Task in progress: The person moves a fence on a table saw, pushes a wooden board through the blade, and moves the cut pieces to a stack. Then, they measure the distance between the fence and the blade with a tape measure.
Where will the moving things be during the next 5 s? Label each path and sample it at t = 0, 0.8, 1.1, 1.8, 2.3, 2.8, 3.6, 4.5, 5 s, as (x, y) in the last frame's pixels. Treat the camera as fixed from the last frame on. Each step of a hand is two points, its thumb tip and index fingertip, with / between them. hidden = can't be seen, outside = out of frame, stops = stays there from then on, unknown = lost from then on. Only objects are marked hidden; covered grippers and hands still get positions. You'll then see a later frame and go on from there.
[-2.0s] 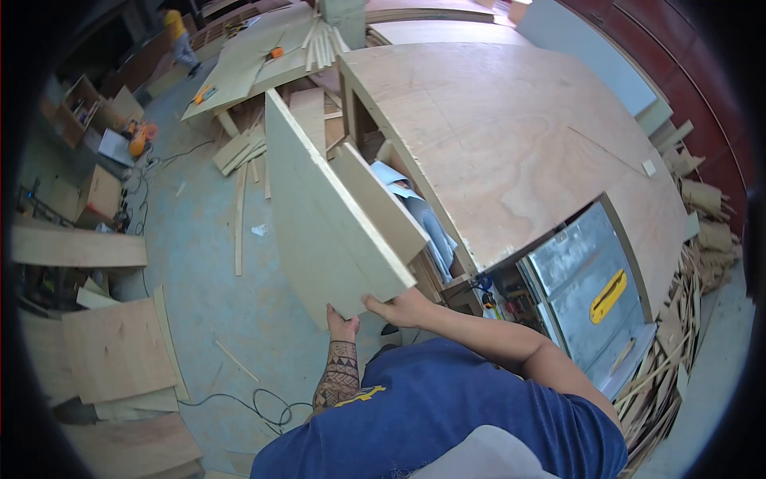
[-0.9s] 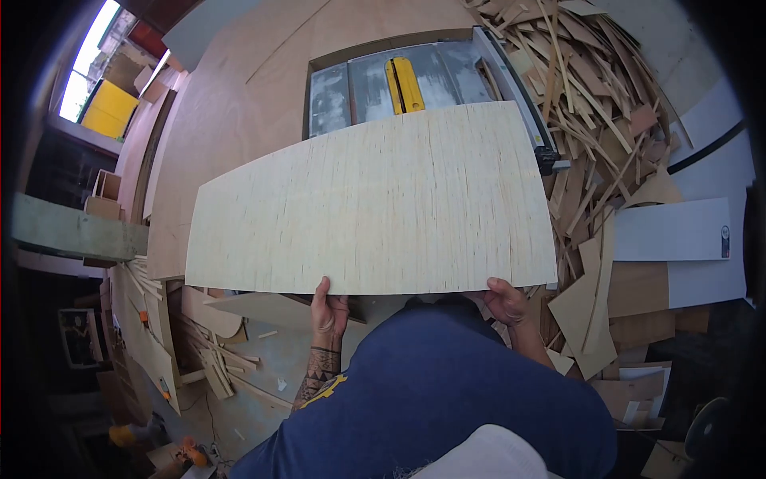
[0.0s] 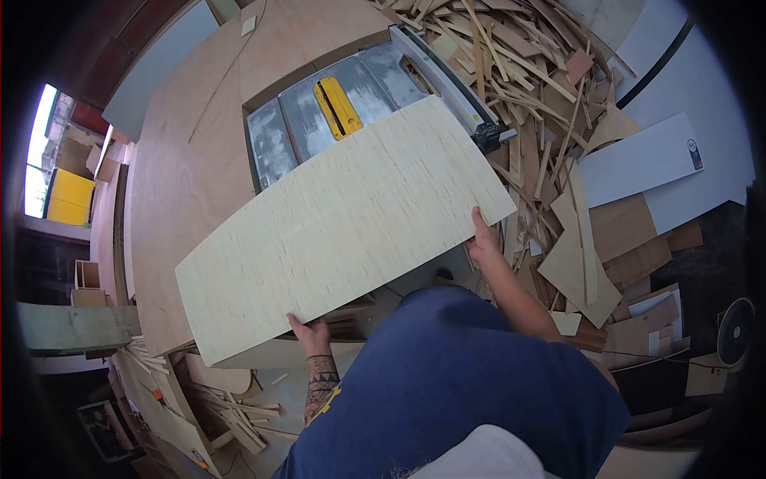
long pale plywood board: (341, 225) (338, 215) (334, 213) (332, 212) (331, 203) (324, 196) (320, 193) (306, 158) (300, 146)
left hand: (287, 309)/(297, 300) (277, 301)/(286, 294) (276, 299)/(290, 298) (294, 317)/(271, 285) unknown
right hand: (474, 204)/(471, 209) (477, 202)/(478, 205) (476, 199)/(477, 203) (430, 221)/(440, 192) (427, 212)/(433, 185) (421, 199)/(426, 173) (420, 191)/(422, 166) (400, 145)/(400, 125) (388, 126)/(388, 108)

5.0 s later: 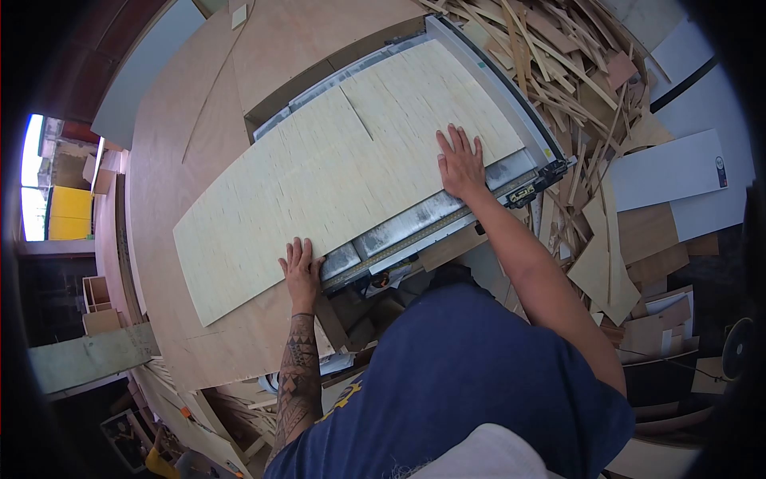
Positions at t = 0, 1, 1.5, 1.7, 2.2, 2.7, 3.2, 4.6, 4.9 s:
long pale plywood board: (329, 175) (291, 134) (265, 148) (265, 148) (242, 164) (242, 164) (242, 164) (228, 176) (246, 232)
short pale plywood offcut: hidden (397, 75) (390, 66) (392, 68) (386, 60) (363, 49) outside hidden hidden
left hand: (321, 257)/(307, 237) (296, 200)/(284, 183) (288, 185)/(276, 169) (288, 185)/(275, 168) (300, 215)/(282, 210) (302, 245)/(284, 242) (303, 245)/(286, 242) (214, 211)/(223, 213) (231, 299)/(240, 293)
right hand: (443, 154)/(441, 130) (406, 103)/(405, 83) (399, 93)/(400, 74) (430, 108)/(442, 108) (415, 75)/(419, 90) (432, 54)/(421, 49) outside (455, 196)/(443, 185) (365, 253)/(354, 267)

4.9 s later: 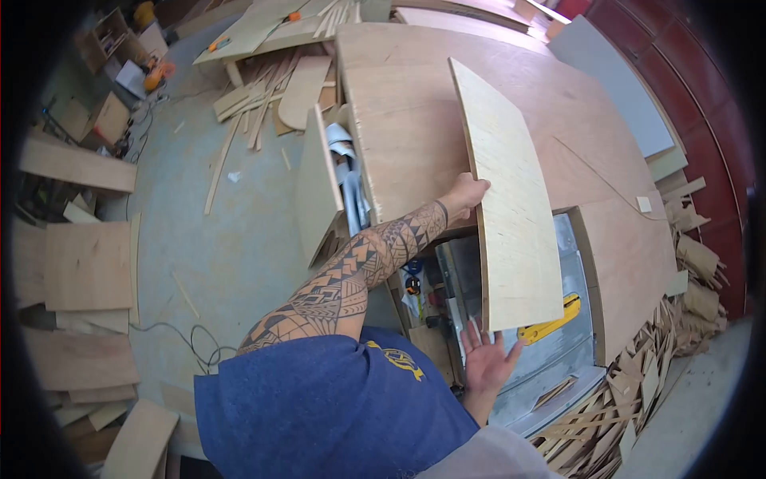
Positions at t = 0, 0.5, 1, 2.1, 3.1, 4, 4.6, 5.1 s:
long pale plywood board: (512, 198) (428, 148) (321, 169) (314, 198) stops
left hand: (490, 181)/(484, 185) (381, 167)/(378, 168) (284, 231)/(301, 231) (281, 354)/(287, 360) (325, 366)/(321, 369) (273, 406)/(275, 406) (284, 357)/(284, 357) (273, 362)/(270, 360)
right hand: (517, 331)/(496, 311) (468, 289)/(460, 281) (319, 176)/(330, 164) (293, 228)/(287, 207) (372, 350)/(377, 346) (372, 347)/(377, 352) (413, 322)/(408, 324) (428, 294)/(434, 289)

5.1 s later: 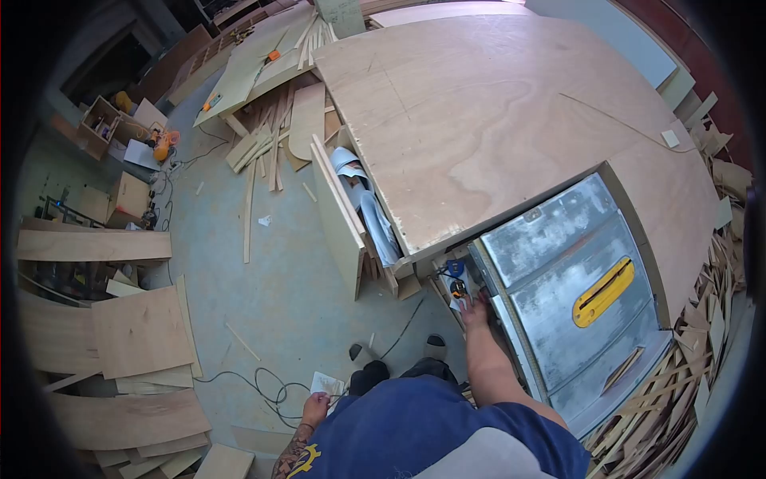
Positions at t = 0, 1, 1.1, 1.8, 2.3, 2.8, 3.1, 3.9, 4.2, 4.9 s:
left hand: (329, 393)/(327, 391) (237, 289)/(244, 292) (236, 274)/(244, 278) (202, 216)/(206, 219) (185, 246)/(189, 250) (199, 182)/(203, 185) (210, 155)/(213, 159) (250, 70)/(251, 75) (295, 28)/(304, 29) outside/(274, 2)
right hand: (475, 294)/(481, 287) (273, 265)/(280, 261) (250, 250)/(256, 247) (219, 173)/(224, 181) (246, 206)/(248, 208) (228, 185)/(235, 188) (241, 154)/(248, 158) (343, 37)/(356, 34) stops

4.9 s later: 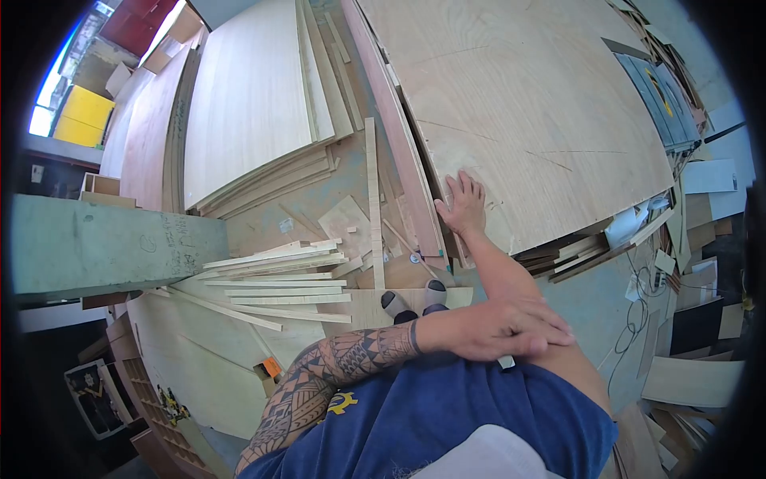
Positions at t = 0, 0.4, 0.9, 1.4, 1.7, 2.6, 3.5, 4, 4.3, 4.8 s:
left hand: (540, 350)/(565, 336) (581, 364)/(588, 360) (575, 345)/(579, 337) (552, 317)/(556, 303) (584, 350)/(598, 349) (571, 342)/(590, 330) (557, 336)/(575, 315) (401, 339)/(393, 324) (396, 345)/(399, 323) (459, 465)/(505, 444)
right hand: (438, 199)/(450, 173) (448, 200)/(460, 177) (447, 201)/(459, 176) (445, 199)/(457, 173) (438, 200)/(448, 174) (438, 199)/(448, 174) (439, 200)/(450, 174) (439, 203)/(451, 173) (418, 192)/(437, 172) (360, 273)/(371, 274)

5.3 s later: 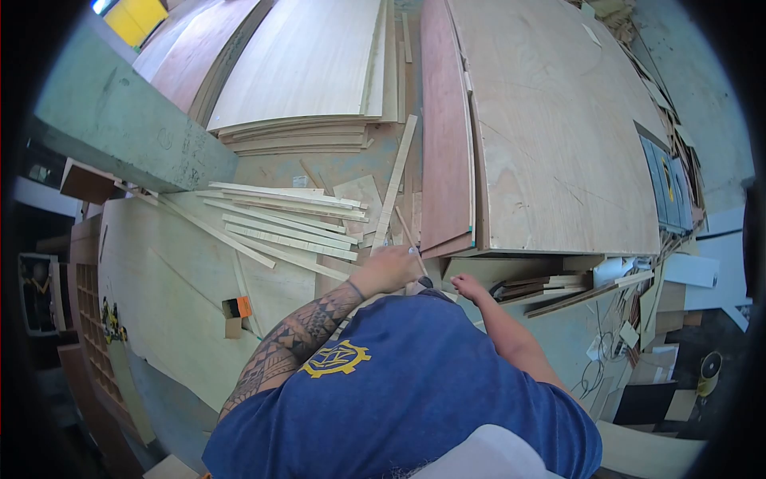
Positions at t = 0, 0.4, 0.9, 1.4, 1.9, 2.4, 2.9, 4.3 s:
left hand: (417, 273)/(415, 253) (355, 319)/(352, 312) (349, 284)/(349, 276) (342, 298)/(342, 297) (331, 299)/(331, 299) (345, 298)/(345, 299) (361, 284)/(363, 283) (585, 321)/(583, 315)
right hand: (449, 276)/(451, 279) (492, 333)/(491, 336) (473, 339)/(470, 341) (491, 317)/(490, 319) (476, 281)/(477, 284) (483, 284)/(483, 288) (493, 339)/(491, 344) (558, 405)/(552, 405)

